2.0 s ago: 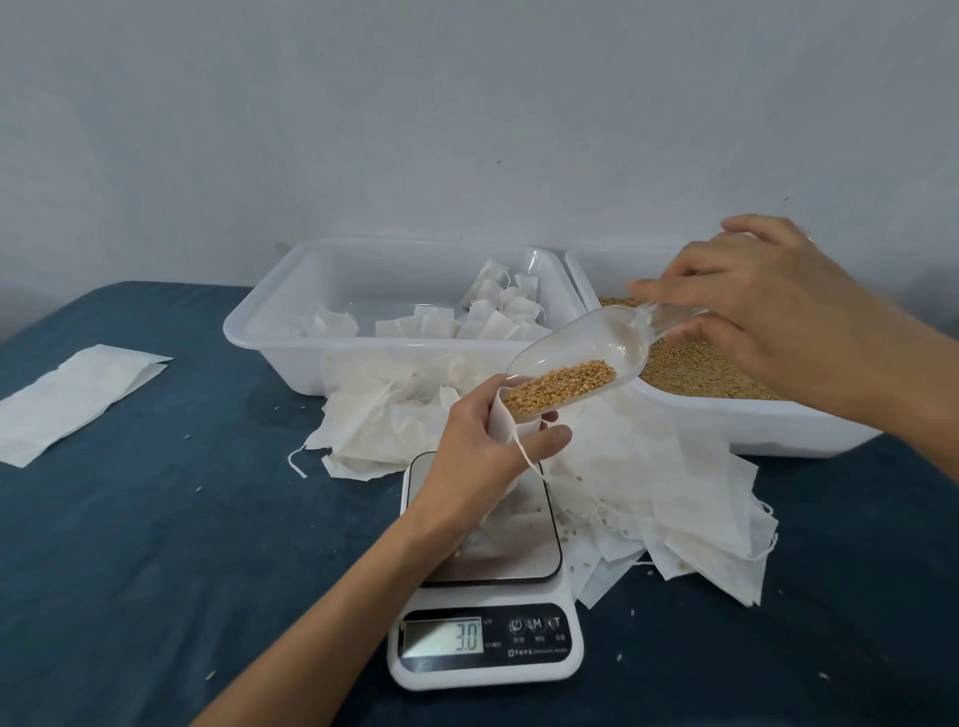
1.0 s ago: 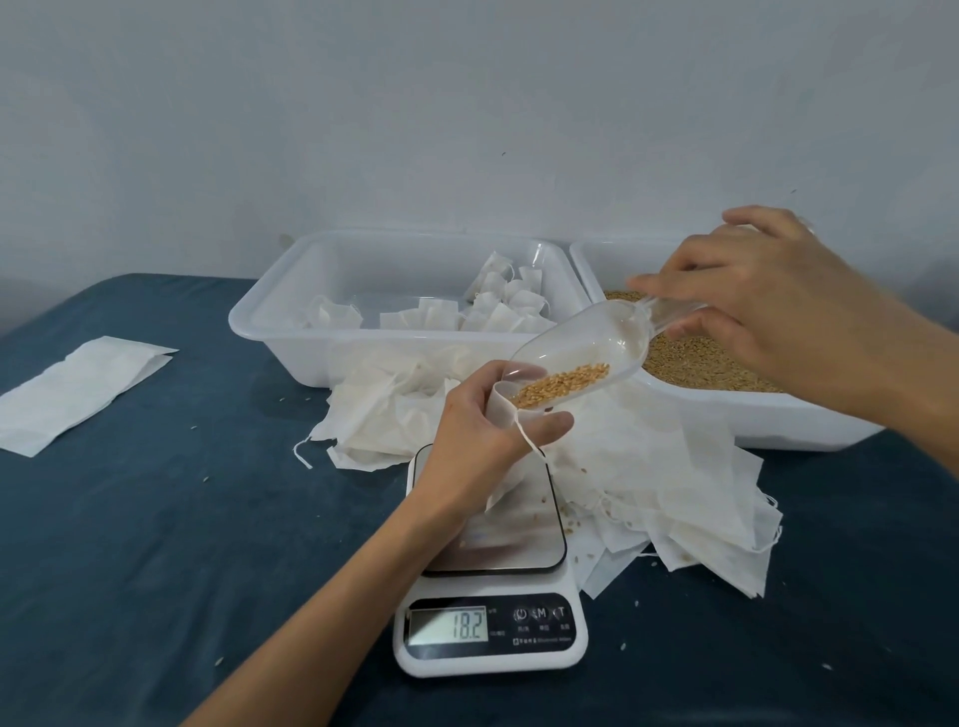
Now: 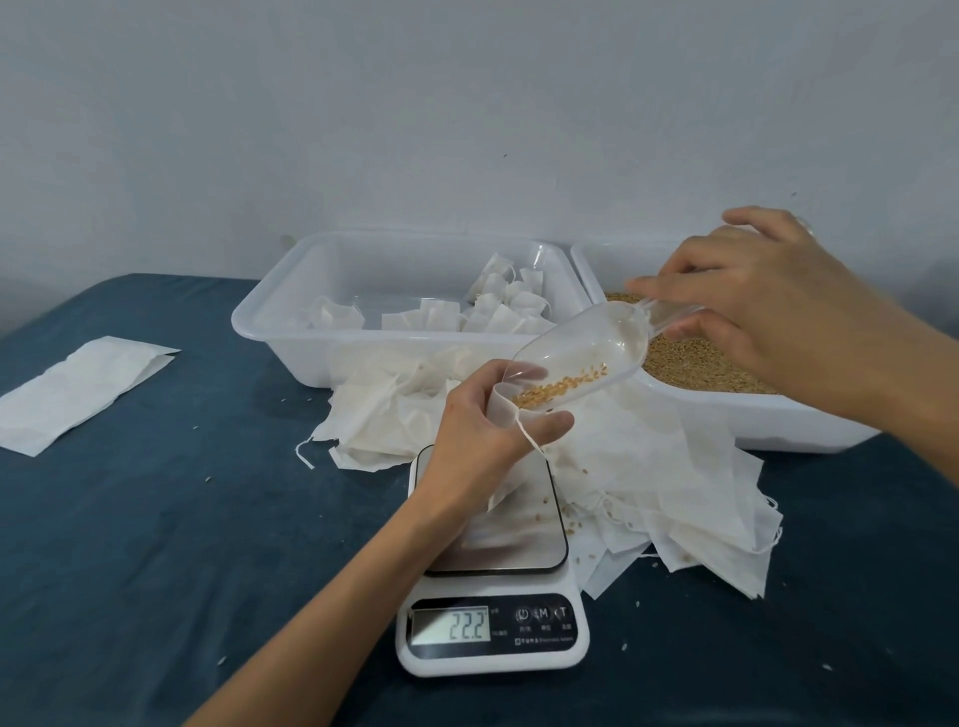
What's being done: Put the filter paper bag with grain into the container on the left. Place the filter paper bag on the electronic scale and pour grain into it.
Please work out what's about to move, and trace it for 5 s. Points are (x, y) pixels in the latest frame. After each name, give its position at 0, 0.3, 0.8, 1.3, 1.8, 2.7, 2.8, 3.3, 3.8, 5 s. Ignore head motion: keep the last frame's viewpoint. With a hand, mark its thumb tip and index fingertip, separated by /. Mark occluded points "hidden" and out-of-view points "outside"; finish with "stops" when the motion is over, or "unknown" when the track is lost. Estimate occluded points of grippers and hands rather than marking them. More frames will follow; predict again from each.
clear plastic scoop: (593, 349) (592, 346) (585, 337) (572, 339) (669, 309) (720, 355) stops
white filter paper bag: (508, 435) (508, 433) (505, 435) (504, 435) (506, 433) (466, 359) (429, 293) (359, 317) (380, 307) (380, 307)
left hand: (568, 419)/(547, 374) (565, 419)/(546, 376) (567, 417)/(545, 374) (561, 410)/(537, 372) (555, 413)/(530, 367) (462, 296)/(492, 324) (422, 235)/(454, 257) (373, 310)/(365, 318) (538, 412)/(538, 416) (547, 361)/(561, 369)
right hand: (682, 323)/(640, 291) (682, 321)/(639, 287) (685, 296)/(641, 269) (688, 271)/(620, 269) (705, 336)/(710, 304) (593, 353)/(585, 375) (604, 356)/(589, 379) (617, 354)/(601, 380) (708, 316)/(663, 339) (630, 346)/(633, 316)

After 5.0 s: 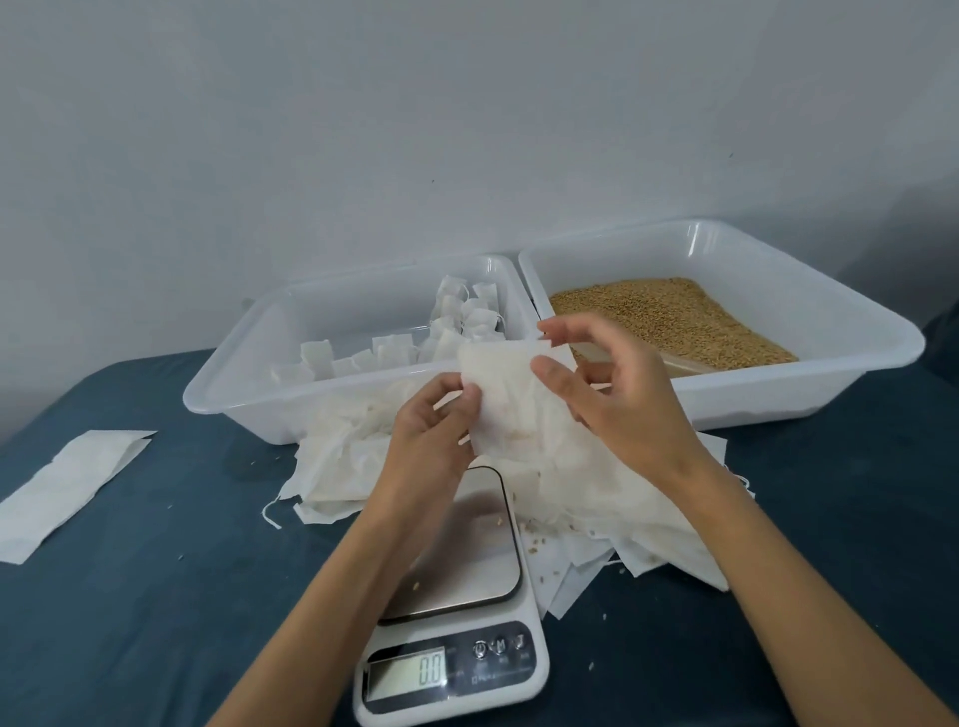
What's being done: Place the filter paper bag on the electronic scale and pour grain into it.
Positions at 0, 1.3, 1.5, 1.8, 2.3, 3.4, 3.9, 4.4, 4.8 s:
white filter paper bag: (509, 390) (494, 427) (489, 425) (498, 422) (488, 406) (500, 389) (499, 394) stops
left hand: (474, 385)/(490, 390) (509, 420)/(505, 443) (501, 413)/(501, 439) (503, 415)/(505, 428) (494, 414)/(494, 423) (466, 412)/(474, 386) (461, 408)/(469, 379) (455, 403)/(459, 379) (446, 402)/(455, 381)
right hand: (537, 359)/(542, 326) (485, 421)/(508, 415) (487, 427)/(505, 413) (497, 401)/(507, 401) (518, 416)/(496, 424) (534, 365)/(540, 370) (520, 377)/(540, 400) (522, 371)/(561, 415) (538, 358)/(521, 389)

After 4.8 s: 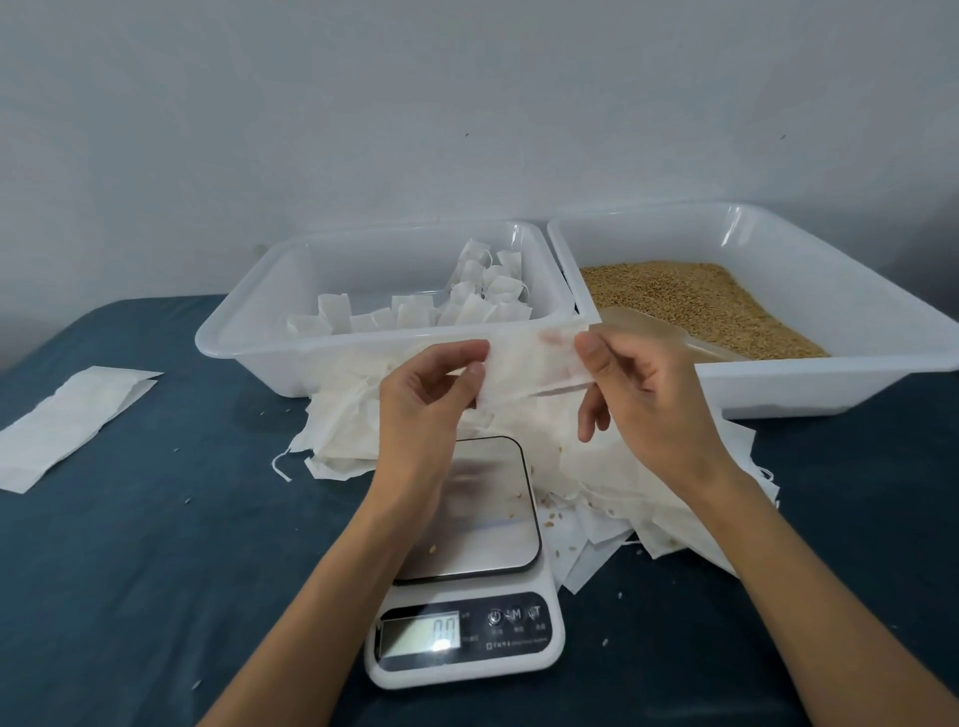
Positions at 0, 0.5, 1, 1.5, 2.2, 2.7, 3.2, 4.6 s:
clear plastic scoop: (656, 327) (656, 327) (656, 327) (652, 337) (683, 318) (669, 339) (673, 292) (549, 331)
white filter paper bag: (532, 366) (522, 413) (491, 447) (471, 436) (466, 427) (469, 431) (468, 429) (458, 434)
left hand: (474, 366)/(486, 346) (526, 434)/(544, 369) (542, 437)/(533, 394) (526, 438)/(513, 397) (525, 433)/(505, 393) (526, 433)/(504, 389) (523, 431)/(509, 397) (522, 424)/(505, 393)
right hand: (582, 327)/(561, 358) (596, 340)/(544, 391) (651, 244)/(632, 279) (690, 363)/(698, 353) (764, 303)/(744, 292) (725, 351)/(712, 331) (727, 328)/(717, 307) (633, 293)/(583, 259)

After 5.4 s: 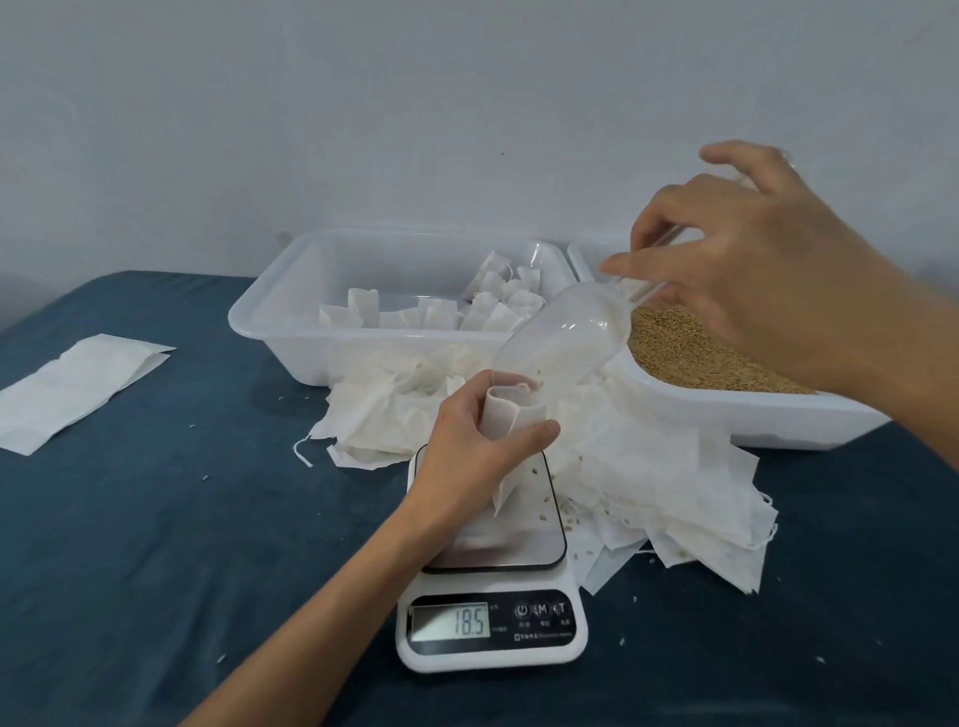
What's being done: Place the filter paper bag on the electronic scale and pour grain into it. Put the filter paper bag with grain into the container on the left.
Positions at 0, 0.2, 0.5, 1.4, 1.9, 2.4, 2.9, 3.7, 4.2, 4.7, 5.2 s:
clear plastic scoop: (574, 333) (565, 336) (557, 334) (674, 367) (679, 364) (689, 360) stops
white filter paper bag: (509, 435) (507, 436) (504, 435) (503, 431) (430, 311) (324, 319) (342, 318) stops
white filter paper bag: hidden hidden hidden hidden hidden hidden hidden (558, 388) (533, 385) (527, 393) (538, 387)
left hand: (556, 425)/(537, 390) (555, 423)/(532, 379) (559, 423)/(527, 368) (510, 388)/(533, 384) (426, 265)/(451, 276) (336, 295)/(339, 307) (504, 318)/(507, 322) (530, 376)/(526, 381) (501, 376)/(498, 380) (526, 390)/(508, 413) (521, 390)/(520, 397)
right hand: (669, 287)/(626, 263) (659, 271)/(618, 255) (661, 242)/(609, 253) (713, 375)/(718, 366) (646, 298)/(628, 308) (685, 290)/(644, 305) (714, 282)/(662, 299) (585, 361)/(571, 333) (584, 358)/(581, 354) (525, 395)/(541, 380) (545, 385)/(564, 369)

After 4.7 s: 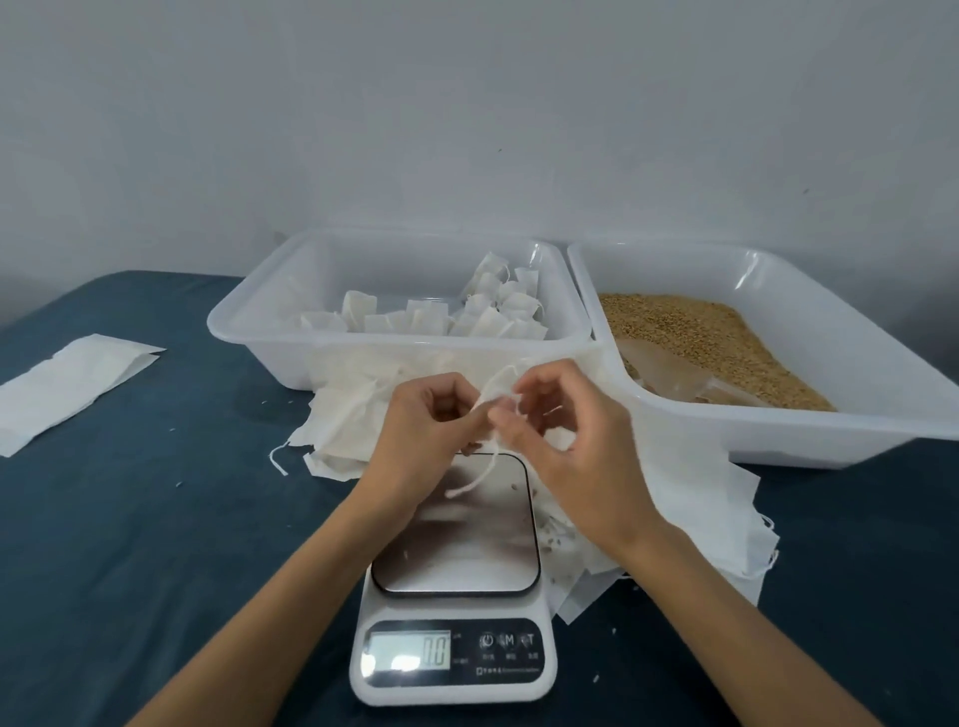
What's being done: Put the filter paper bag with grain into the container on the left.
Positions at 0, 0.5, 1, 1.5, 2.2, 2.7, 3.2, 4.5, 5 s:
white filter paper bag: (502, 405) (516, 398) (516, 397) (517, 392) (512, 381) (511, 380) (520, 382) (517, 387) (511, 445)
left hand: (504, 402)/(484, 426) (499, 401)/(498, 408) (500, 400)/(506, 405) (499, 398)/(506, 395) (495, 400)/(501, 378) (473, 385)/(476, 387) (470, 384)/(481, 364) (530, 404)/(496, 326) (553, 454)/(558, 420)
right hand: (497, 409)/(516, 392) (522, 396)/(542, 380) (519, 394)/(550, 387) (540, 397)/(520, 392) (551, 376)/(566, 375) (548, 374)/(562, 398) (538, 377)/(542, 413) (609, 349)/(536, 365) (554, 355)/(514, 427)

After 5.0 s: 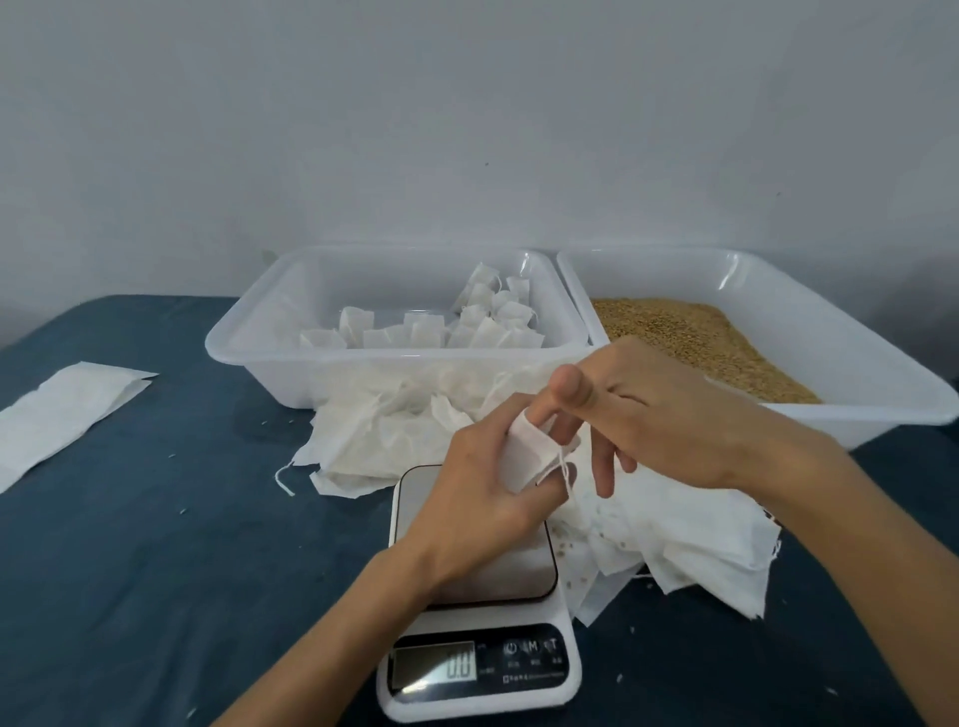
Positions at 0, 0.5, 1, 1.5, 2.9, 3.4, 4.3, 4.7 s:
clear plastic scoop: (672, 375) (672, 375) (717, 329) (685, 346) (685, 312) (587, 367) (569, 375) (566, 379)
white filter paper bag: (527, 453) (519, 451) (498, 439) (499, 441) (501, 440) (502, 441) (504, 463) (504, 465)
left hand: (565, 460)/(568, 426) (562, 457)/(547, 436) (547, 438)/(534, 407) (548, 440)/(533, 408) (553, 442)/(537, 412) (550, 439)/(536, 402) (559, 451)/(533, 396) (559, 454)/(534, 390)
right hand: (579, 366)/(527, 435) (686, 363)/(697, 342) (751, 357)/(780, 354) (711, 363)/(723, 349) (740, 332)/(737, 312) (659, 347)/(637, 325) (659, 332)/(628, 308) (662, 334)/(630, 309)

